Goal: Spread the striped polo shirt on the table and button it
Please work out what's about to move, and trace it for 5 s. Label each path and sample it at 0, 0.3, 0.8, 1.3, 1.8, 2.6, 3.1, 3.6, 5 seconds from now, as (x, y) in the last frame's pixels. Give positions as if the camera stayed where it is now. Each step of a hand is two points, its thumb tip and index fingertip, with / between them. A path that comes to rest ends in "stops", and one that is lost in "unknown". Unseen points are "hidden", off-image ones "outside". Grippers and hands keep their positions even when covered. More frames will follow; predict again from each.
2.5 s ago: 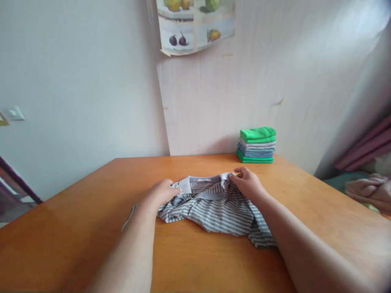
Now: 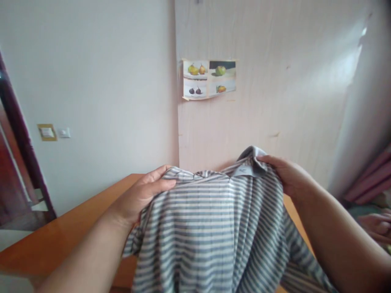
gray and white striped polo shirt: (211, 236) (206, 235) (210, 244) (201, 252) (204, 255) (202, 249) (197, 246) (197, 248) (205, 249)
left hand: (176, 182)/(181, 173) (169, 173)/(163, 167) (195, 229)/(186, 215) (163, 239)/(164, 219) (168, 256)/(172, 231) (185, 207)/(187, 209) (182, 206)/(184, 205) (185, 208)/(183, 205) (208, 224)/(202, 211)
right hand: (256, 159)/(253, 164) (233, 172)/(235, 167) (226, 216)/(226, 206) (261, 227)/(254, 215) (250, 256)/(242, 234) (212, 202)/(213, 206) (185, 200)/(188, 194) (202, 189)/(205, 192) (212, 190)/(213, 188)

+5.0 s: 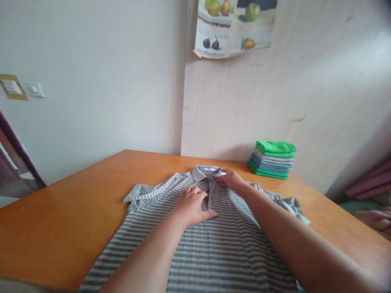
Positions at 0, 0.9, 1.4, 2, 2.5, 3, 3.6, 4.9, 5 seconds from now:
gray and white striped polo shirt: (211, 240) (213, 241) (212, 247) (210, 245) (212, 250) stops
left hand: (216, 215)/(208, 199) (207, 202)/(201, 193) (205, 202)/(201, 198) (204, 201)/(207, 203) (211, 206)/(216, 208) (213, 210)/(214, 212) (213, 207)/(211, 210) (208, 209)/(211, 211) (209, 210)/(211, 212)
right hand: (219, 176)/(219, 173) (260, 212)/(260, 201) (263, 209)/(260, 200) (220, 203)/(217, 203) (223, 204)/(218, 203) (221, 208)/(219, 209) (219, 211)/(219, 212) stops

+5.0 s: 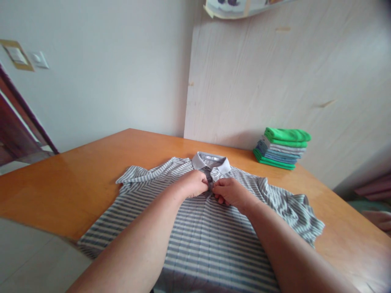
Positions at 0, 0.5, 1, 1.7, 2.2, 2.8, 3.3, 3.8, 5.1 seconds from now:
left hand: (204, 190)/(207, 192) (205, 193)/(207, 194) (205, 190)/(209, 191) (206, 190)/(210, 192) (206, 190)/(210, 191) (207, 189)/(211, 190) (209, 187)/(210, 187) (208, 187)/(210, 181) (208, 188)/(207, 180)

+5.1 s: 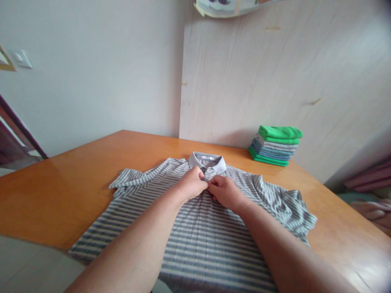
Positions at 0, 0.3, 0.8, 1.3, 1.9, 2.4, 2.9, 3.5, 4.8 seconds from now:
gray and white striped polo shirt: (202, 226) (203, 227) (202, 226) (200, 226) (199, 225) (198, 223) (194, 221) (196, 225) (200, 225)
left hand: (204, 188)/(204, 180) (204, 187)/(204, 179) (204, 188)/(204, 179) (199, 186)/(202, 183) (206, 184)/(203, 177) (205, 182)/(202, 175) (198, 178)/(197, 178) (199, 181)/(200, 180) (203, 180)/(208, 178)
right hand: (210, 189)/(210, 191) (211, 189)/(210, 190) (210, 188)/(210, 189) (216, 185)/(215, 189) (214, 186)/(208, 185) (215, 188)/(208, 183) (214, 185)/(211, 186) (212, 186)/(204, 183) (205, 181)/(211, 185)

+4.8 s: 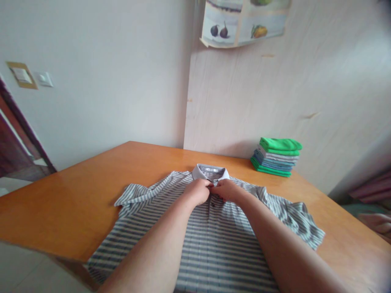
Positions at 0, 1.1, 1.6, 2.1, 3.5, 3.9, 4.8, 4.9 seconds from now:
left hand: (210, 191)/(214, 189) (208, 193)/(209, 192) (208, 192)/(210, 193) (209, 191)/(209, 193) (210, 188)/(211, 191) (210, 188)/(210, 188) (208, 189)/(207, 184) (208, 189)/(207, 184)

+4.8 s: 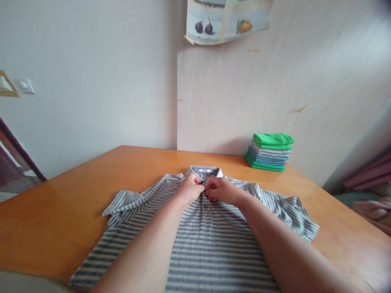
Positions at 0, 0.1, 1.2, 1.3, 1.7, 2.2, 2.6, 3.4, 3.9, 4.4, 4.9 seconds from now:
left hand: (202, 190)/(200, 185) (201, 190)/(200, 185) (202, 192)/(201, 184) (202, 192)/(201, 184) (200, 195)/(202, 184) (196, 187)/(199, 189) (197, 188)/(202, 182) (196, 186)/(200, 182) (195, 187)/(197, 186) (195, 188)/(196, 185) (189, 184)/(189, 179)
right hand: (208, 195)/(208, 192) (208, 196)/(207, 192) (207, 197)/(208, 193) (206, 195)/(208, 193) (205, 192)/(207, 194) (211, 188)/(208, 190) (214, 188)/(206, 184) (209, 188)/(202, 183) (213, 183)/(207, 179) (212, 187)/(209, 183) (212, 187)/(208, 175)

